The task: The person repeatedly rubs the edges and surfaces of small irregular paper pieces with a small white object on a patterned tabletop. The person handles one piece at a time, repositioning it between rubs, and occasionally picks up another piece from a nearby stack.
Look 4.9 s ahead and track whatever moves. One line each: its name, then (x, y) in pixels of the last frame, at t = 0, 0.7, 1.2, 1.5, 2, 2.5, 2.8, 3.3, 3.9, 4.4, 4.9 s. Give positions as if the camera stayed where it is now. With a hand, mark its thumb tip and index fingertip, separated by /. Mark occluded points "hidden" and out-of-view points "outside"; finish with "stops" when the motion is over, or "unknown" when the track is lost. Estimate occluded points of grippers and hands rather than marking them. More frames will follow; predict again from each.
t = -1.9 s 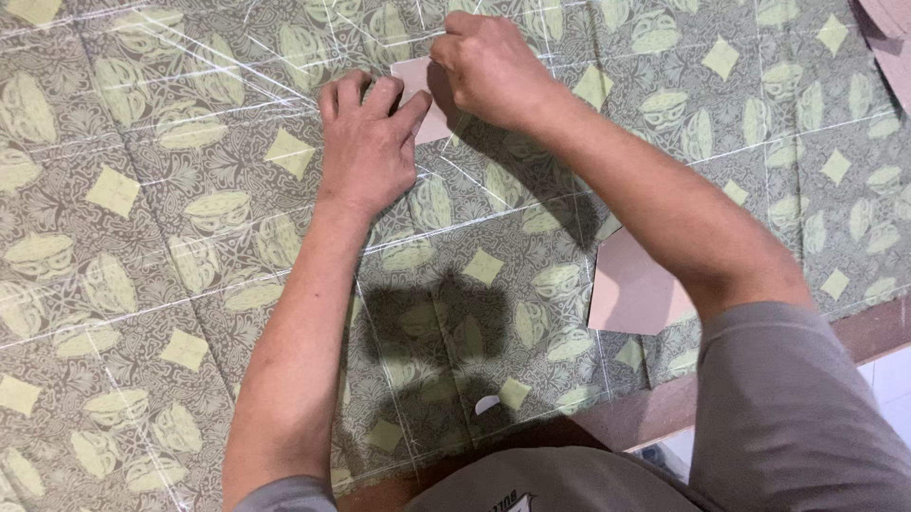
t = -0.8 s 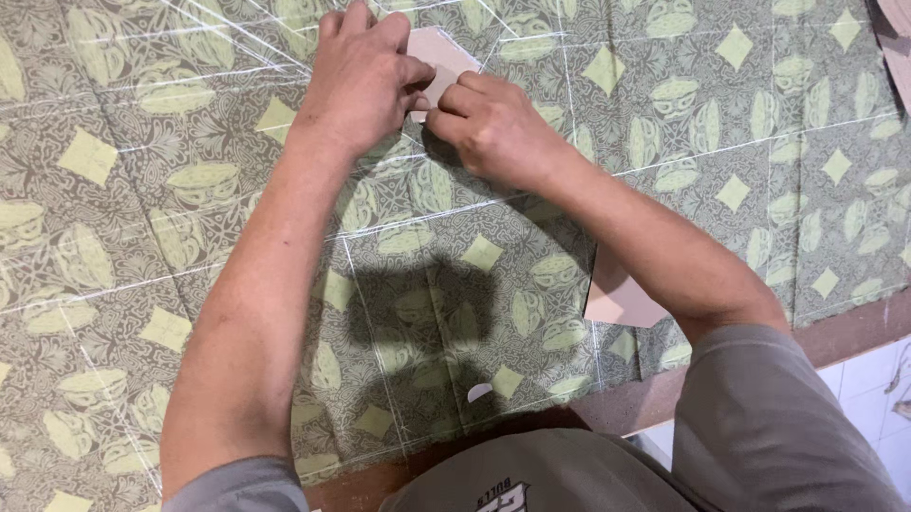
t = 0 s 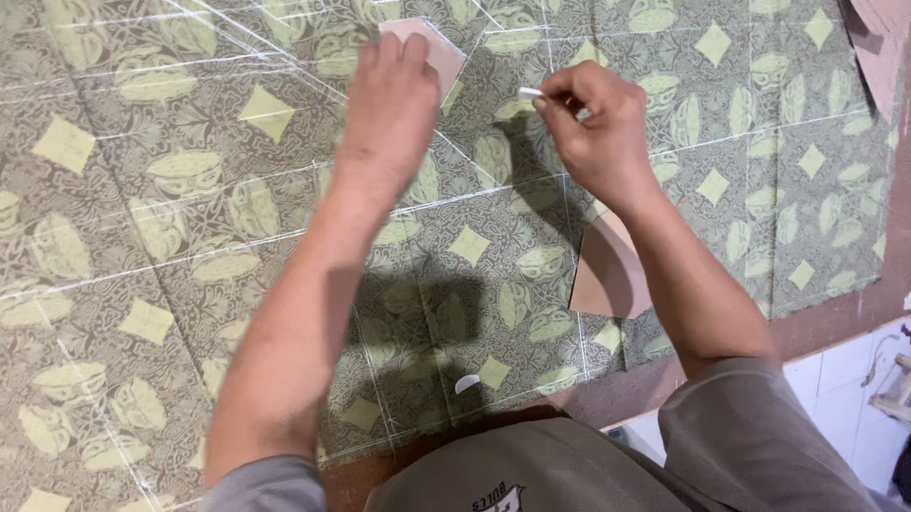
small cardboard template: (427, 57) (403, 62) (397, 48) (397, 33) (420, 49) (417, 242) (464, 232) (434, 259) (408, 377) (401, 374) (402, 363)
white tailor's chalk: (531, 92) (387, 17) (391, 64) (396, 84) (538, 115) hidden hidden hidden hidden (654, 264) (677, 222)
half-round white chalk piece: (467, 383) (467, 383) (467, 383) (467, 383) (467, 383) (467, 383) (467, 383) (467, 383) (470, 330) (675, 291) (702, 246)
left hand: (422, 90)/(422, 81) (482, 104)/(447, 50) (496, 105)/(449, 54) (497, 108)/(460, 61) (491, 121)/(437, 91) (442, 286)/(429, 258) (470, 255)/(447, 199) (425, 266)/(411, 255) (403, 387)/(392, 383) (395, 383)/(385, 374) (397, 372)/(385, 361)
right hand: (544, 95)/(545, 98) (393, 5)/(395, 3) (403, 42)/(399, 41) (403, 60)/(397, 55) (554, 117)/(550, 108) (582, 341)/(583, 342) (536, 352)/(545, 325) (534, 333)/(537, 321) (490, 332)/(478, 318) (656, 260)/(652, 264) (687, 211)/(688, 208)

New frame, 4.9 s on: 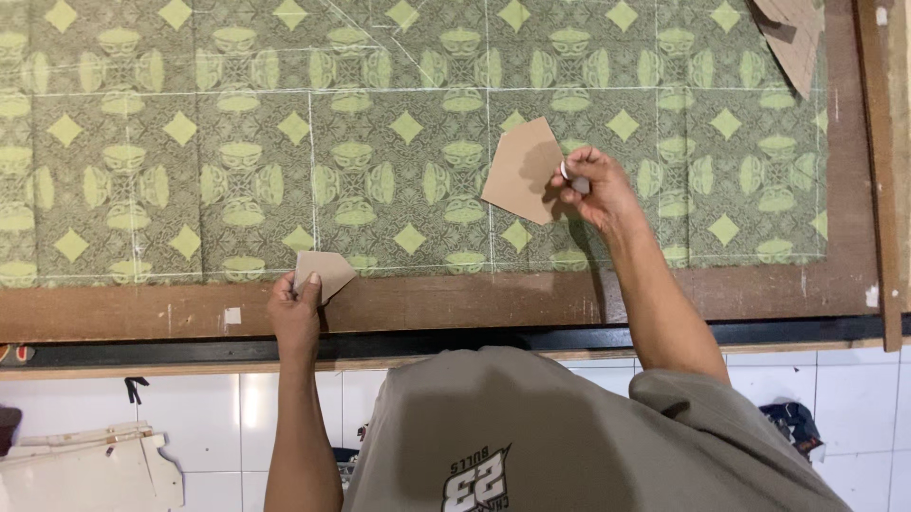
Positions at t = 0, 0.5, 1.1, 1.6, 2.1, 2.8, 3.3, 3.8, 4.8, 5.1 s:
small cardboard template: (323, 274) (320, 271) (355, 293) (443, 297) (466, 286) (406, 309) (409, 298) (422, 272) (423, 276) (422, 265)
larger pentagonal cardboard template: (524, 171) (518, 163) (483, 202) (445, 265) (471, 258) (390, 300) (399, 285) (409, 262) (411, 268) (407, 254)
stack of large cardboard pattern pieces: (787, 34) (787, 34) (787, 34) (787, 34) (787, 34) (787, 34) (787, 34) (787, 34) outside outside
left hand: (315, 278)/(311, 272) (311, 275)/(306, 269) (341, 297)/(342, 295) (444, 302)/(425, 295) (453, 289)/(423, 255) (388, 320)/(393, 305) (396, 304)/(406, 296) (406, 280)/(409, 273) (420, 288)/(415, 283) (415, 277)/(413, 271)
right hand: (571, 159)/(572, 157) (540, 154)/(558, 151) (498, 199)/(511, 215) (470, 285)/(481, 293) (506, 285)/(501, 292) (496, 292)/(489, 285) outside outside outside outside

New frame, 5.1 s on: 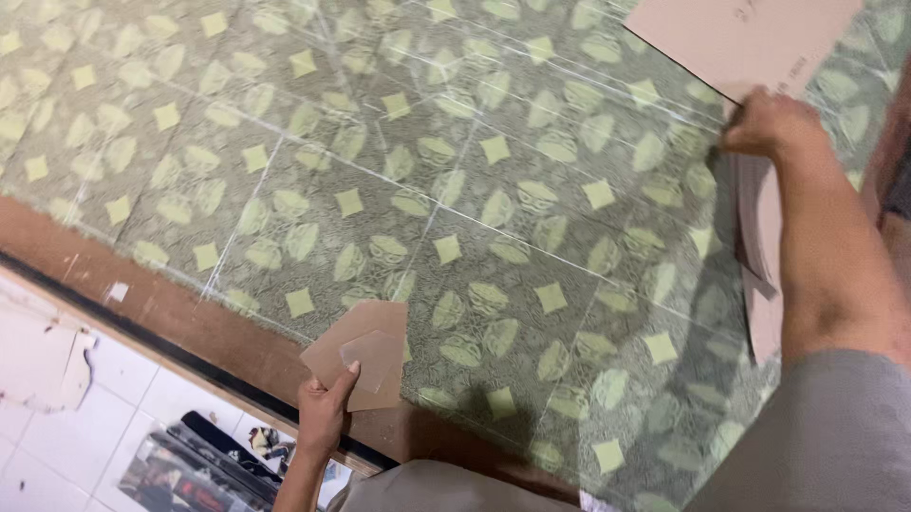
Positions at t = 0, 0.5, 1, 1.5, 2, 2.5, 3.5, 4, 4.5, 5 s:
small cardboard template: (367, 360) (376, 359) (383, 355) (384, 341) (407, 346) (402, 346) (383, 361) (385, 362) stops
larger pentagonal cardboard template: (359, 344) (367, 347) (373, 343) (377, 334) (398, 339) (392, 337) (381, 346) (383, 347) stops
stack of large cardboard pattern pieces: (747, 57) (742, 55) (708, 54) (721, 59) (674, 244) (658, 262) (732, 249) outside outside outside
left hand: (353, 369)/(358, 361) (363, 366)/(372, 362) (367, 360)/(375, 355) (372, 349)/(377, 345) (393, 352)/(397, 351) (390, 354)/(397, 350) (370, 368)/(374, 358) (373, 368)/(372, 353) (378, 371)/(375, 357) (380, 369)/(378, 355)
right hand: (725, 149)/(762, 103) (718, 153)/(734, 139) (712, 143)/(731, 126) (728, 142)/(739, 134) (685, 346)/(697, 343) (676, 359)/(681, 358) (778, 333)/(792, 323) outside outside outside

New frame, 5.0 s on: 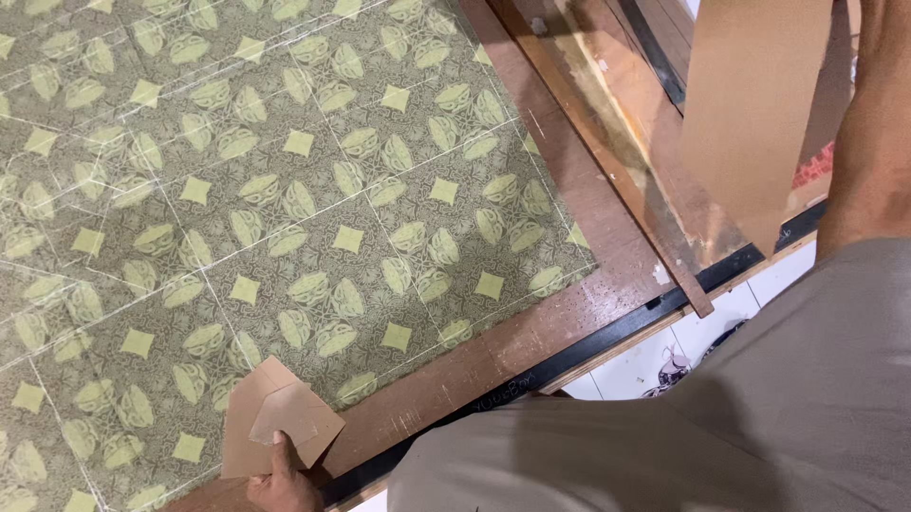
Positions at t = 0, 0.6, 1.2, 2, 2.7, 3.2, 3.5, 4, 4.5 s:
small cardboard template: (285, 417) (293, 422) (294, 438) (354, 437) (523, 152) hidden hidden hidden (581, 11)
larger pentagonal cardboard template: (272, 410) (280, 415) (281, 431) (330, 416) (503, 135) hidden hidden hidden (571, 8)
white tailor's chalk: hidden hidden hidden hidden hidden hidden (548, 198) (576, 118) (661, 174)
half-round white chalk piece: hidden hidden hidden hidden hidden hidden (548, 198) (576, 118) (661, 174)
stack of large cardboard pattern pieces: (747, 100) (776, 96) (649, 40) (587, 78) stops
left hand: (280, 435)/(271, 424) (286, 443)/(278, 432) (291, 456)/(281, 444) (360, 424)/(366, 395) (270, 420)/(272, 420) (220, 434)/(209, 434) (214, 433)/(208, 438) (214, 436)/(207, 436) (230, 410)/(218, 407)
right hand: (683, 28)/(689, 25) (654, 54)/(660, 48) (638, 76)/(653, 77) (409, 397)/(396, 380) (534, 145)/(536, 121) (636, 107)/(645, 122) (567, 167)/(566, 168) (596, 111)/(591, 104) (615, 198)/(630, 190)

